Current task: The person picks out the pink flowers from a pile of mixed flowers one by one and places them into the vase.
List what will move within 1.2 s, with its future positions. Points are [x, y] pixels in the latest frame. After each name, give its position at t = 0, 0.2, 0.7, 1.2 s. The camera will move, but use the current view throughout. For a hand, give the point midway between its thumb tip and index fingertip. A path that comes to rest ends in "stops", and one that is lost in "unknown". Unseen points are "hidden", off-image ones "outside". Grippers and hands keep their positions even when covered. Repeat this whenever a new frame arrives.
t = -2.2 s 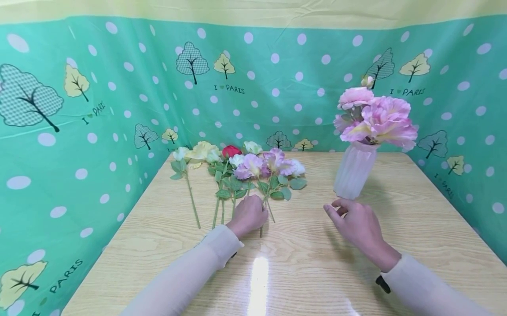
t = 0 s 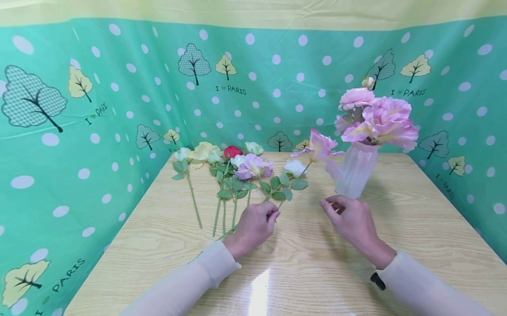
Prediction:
pink iris flower: [321, 148] [328, 151] [350, 165] [360, 170]
left hand: [276, 216] [278, 217] [284, 219] [289, 220]
right hand: [321, 205] [319, 202] [315, 198] [320, 194]

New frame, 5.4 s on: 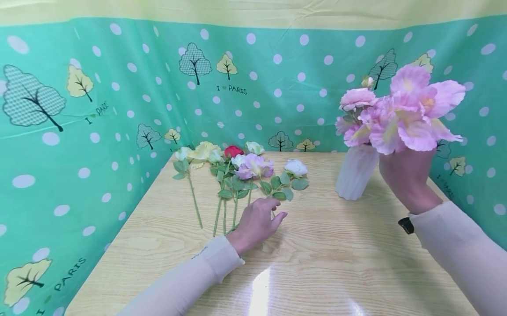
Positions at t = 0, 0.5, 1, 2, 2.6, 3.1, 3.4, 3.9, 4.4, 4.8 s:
pink iris flower: hidden [400, 114] [384, 126] stops
left hand: [282, 212] [282, 212] [282, 213] [278, 212] [269, 205] [266, 201] [266, 198] [264, 202] [266, 204] [265, 207]

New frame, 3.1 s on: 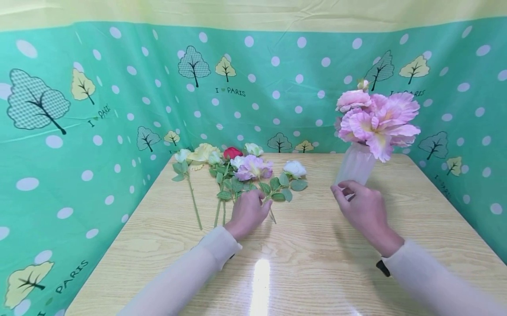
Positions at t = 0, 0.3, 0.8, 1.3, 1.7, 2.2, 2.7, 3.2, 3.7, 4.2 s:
pink iris flower: [253, 169] [253, 169] [253, 169] [252, 169] [253, 169] [256, 161] [268, 151] [279, 149] [290, 154] [303, 162]
left hand: [266, 201] [265, 198] [263, 202] [265, 205] [264, 207] [258, 203] [262, 200] [266, 202] [270, 207] [276, 213]
right hand: [335, 188] [333, 197] [333, 201] [330, 202] [329, 203] [331, 202] [331, 202] [330, 202] [327, 203] [322, 206]

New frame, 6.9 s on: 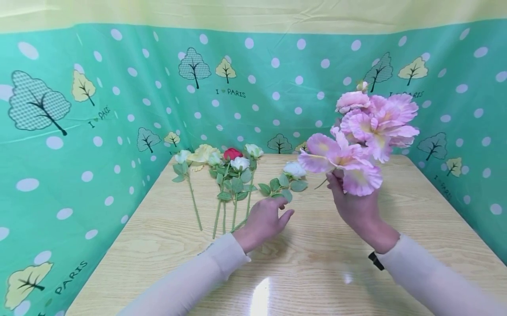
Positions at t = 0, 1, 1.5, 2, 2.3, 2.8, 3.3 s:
pink iris flower: [342, 163] [389, 120] [388, 117] [387, 114] [387, 112] [378, 119] [376, 124]
right hand: [327, 175] [369, 134] unknown

